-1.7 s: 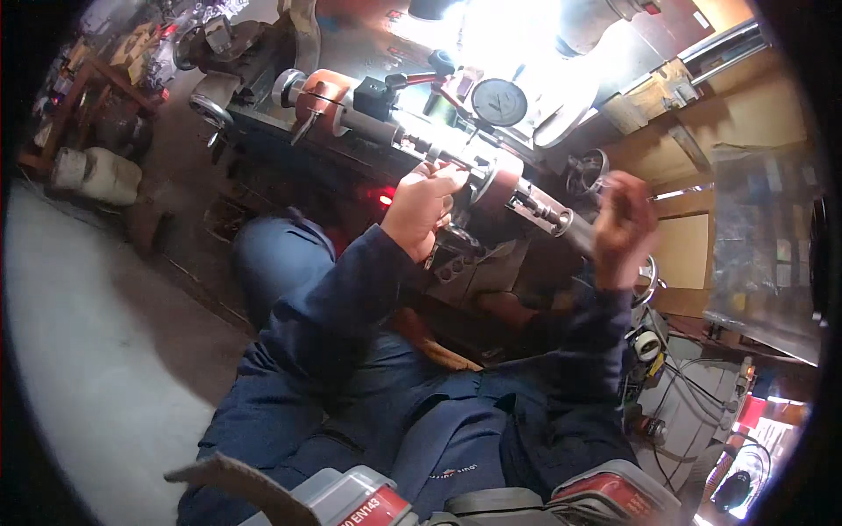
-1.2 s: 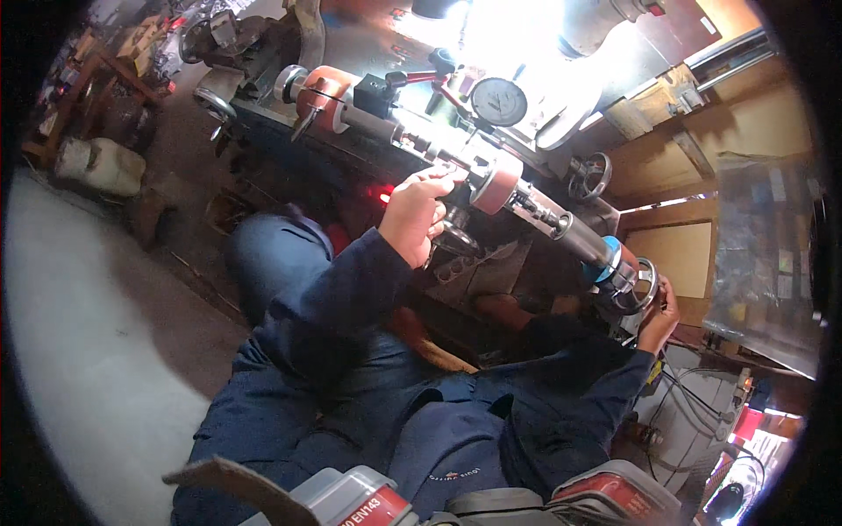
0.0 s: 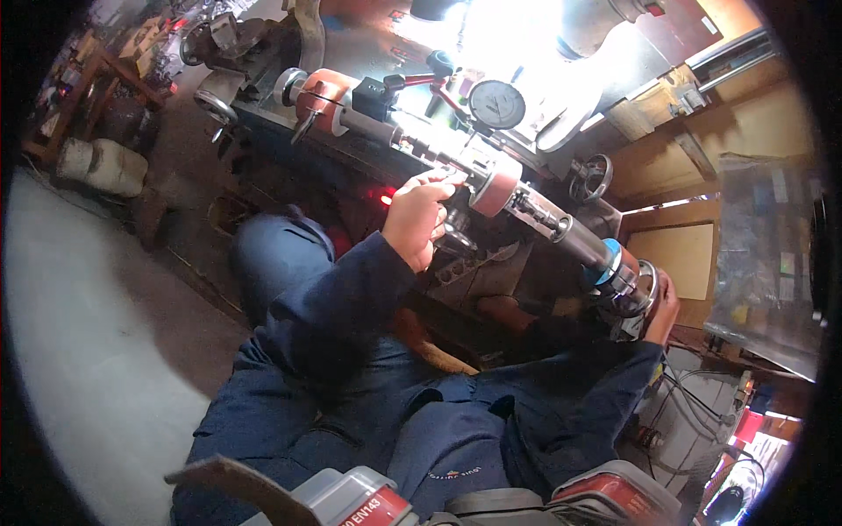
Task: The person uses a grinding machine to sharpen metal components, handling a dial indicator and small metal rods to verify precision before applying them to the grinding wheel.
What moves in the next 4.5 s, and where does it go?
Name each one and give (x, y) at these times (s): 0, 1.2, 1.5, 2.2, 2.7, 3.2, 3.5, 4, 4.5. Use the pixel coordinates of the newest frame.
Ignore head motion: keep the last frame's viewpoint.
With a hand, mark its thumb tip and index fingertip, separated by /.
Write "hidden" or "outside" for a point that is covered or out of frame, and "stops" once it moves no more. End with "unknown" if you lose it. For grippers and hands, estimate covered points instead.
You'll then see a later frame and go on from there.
left hand: (449, 188)/(453, 176) (458, 191)/(459, 182) (454, 186)/(459, 180) (459, 179)/(460, 177) (458, 176)/(464, 175) (460, 173)/(460, 172) (464, 169)/(461, 169) (467, 167)/(461, 174) (460, 184)/(456, 180)
right hand: (659, 276)/(653, 271) (641, 272)/(633, 266) (628, 280)/(623, 275) (650, 312)/(643, 304) (663, 292)/(653, 286) (665, 280)/(656, 275) (659, 272)/(650, 267) (672, 267)/(677, 249) (550, 227)/(549, 230)

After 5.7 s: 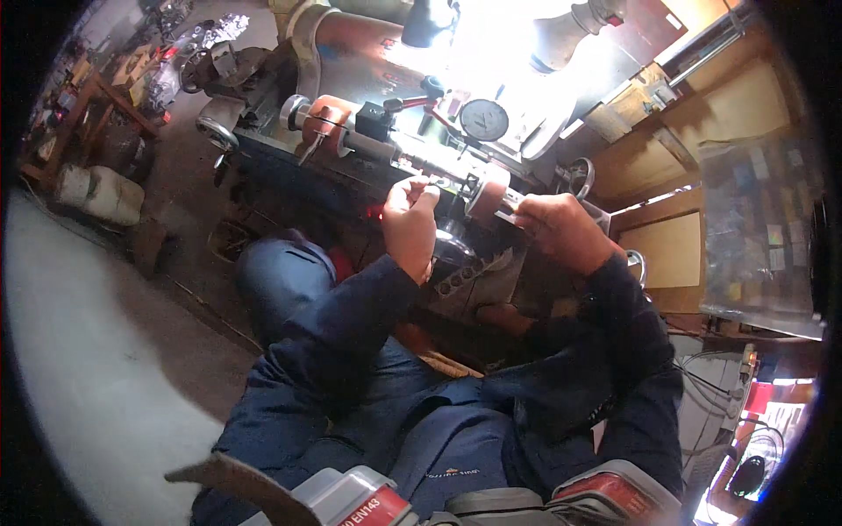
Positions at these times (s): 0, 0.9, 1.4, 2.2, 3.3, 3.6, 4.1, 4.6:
silver handwheel with crank: (637, 266) (637, 266) (628, 275) (636, 275) (641, 280) (639, 276) (641, 280) (613, 267)
small thin metal rod: (437, 183) hidden hidden (496, 200) (500, 201) (499, 202) (486, 213) (435, 205)
left hand: (434, 189)/(430, 185) (505, 236)/(520, 222) (491, 224)/(495, 217) (496, 202)/(493, 196) (497, 205)/(492, 198) (501, 206)/(496, 203) (474, 208)/(477, 212) (436, 196)/(444, 201)
right hand: (526, 214)/(526, 214) (499, 230)/(498, 206) (637, 234)/(648, 228) (627, 283)/(636, 271) (626, 294)/(638, 284) (642, 238)/(644, 229) (633, 270)/(640, 246) (616, 267)/(609, 262)

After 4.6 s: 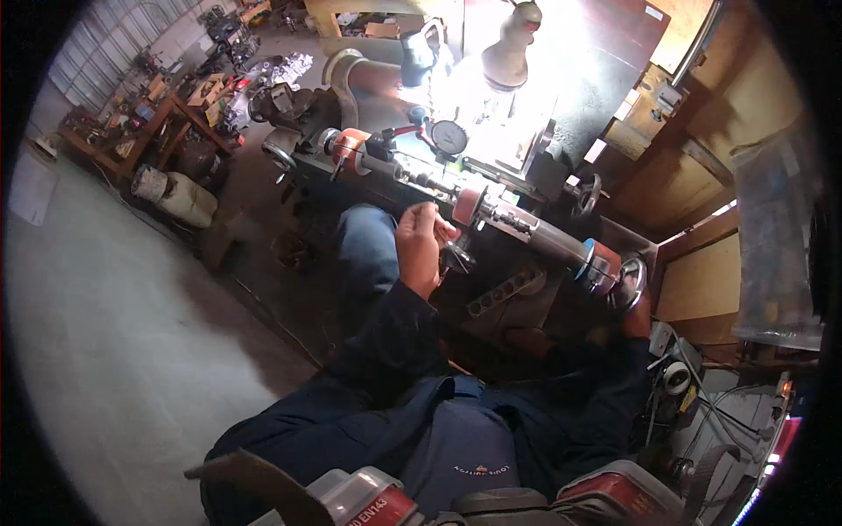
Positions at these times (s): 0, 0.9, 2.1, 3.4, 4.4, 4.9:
small thin metal rod: (435, 210) (439, 194) (450, 203) (456, 193) (410, 184) hidden
left hand: (436, 204)/(444, 208) (450, 188)/(446, 185) (455, 201)/(450, 206) (450, 188)/(452, 191) (409, 190)/(413, 186) (421, 192)/(429, 191)
right hand: (637, 286)/(632, 281) (637, 272)/(638, 256) (647, 270)/(656, 252) (620, 302)/(649, 304) (658, 289)/(656, 286) (647, 280)/(644, 267)

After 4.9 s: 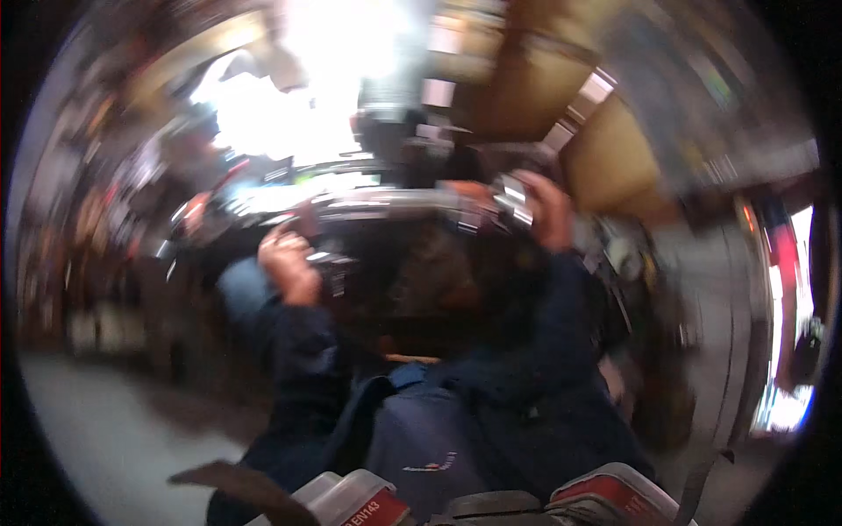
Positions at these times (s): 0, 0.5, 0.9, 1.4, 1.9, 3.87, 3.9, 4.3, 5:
blue and black handled screwdriver: hidden hidden hidden (566, 233) (442, 169) (349, 166) (349, 166) (345, 165) (387, 140)
left hand: (280, 226)/(286, 222) (257, 229)/(260, 238) (264, 222)/(270, 226) (316, 212)/(315, 217) (310, 217)/(313, 216) (314, 215)/(322, 219) stops
right hand: (535, 194)/(527, 182) (604, 298)/(607, 297) (628, 293)/(635, 293) (573, 241)/(582, 208) (447, 165)/(461, 128) (341, 159)/(349, 132) (339, 159)/(349, 133) (336, 162)/(345, 135) (388, 136)/(392, 113)

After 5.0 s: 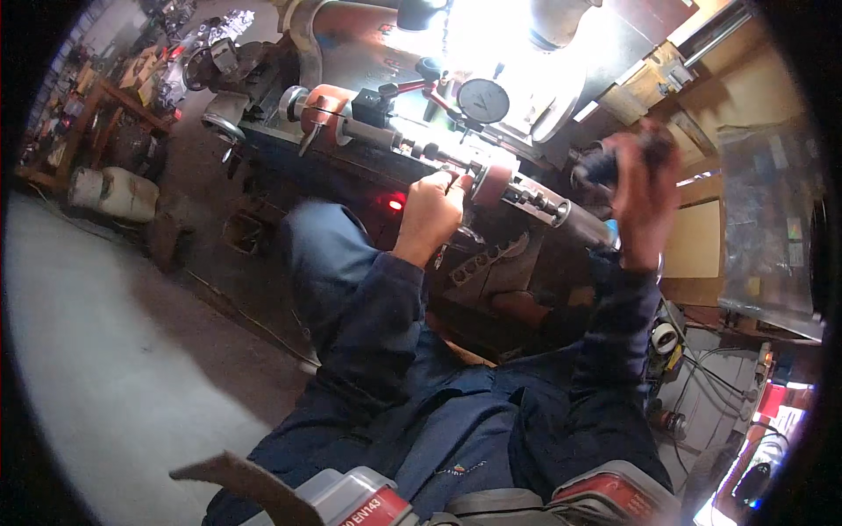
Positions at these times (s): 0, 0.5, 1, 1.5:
blue and black handled screwdriver: (616, 160) (649, 255) (659, 307) (656, 304)
small thin metal rod: (463, 176) (461, 172) (444, 179) (450, 179)
left hand: (465, 177)/(462, 182) (463, 175)/(467, 193) (440, 189)/(445, 184) (453, 194)/(458, 182)
right hand: (621, 158)/(634, 141) (650, 282)/(653, 270) (666, 269)/(661, 266) (645, 295)/(640, 293)

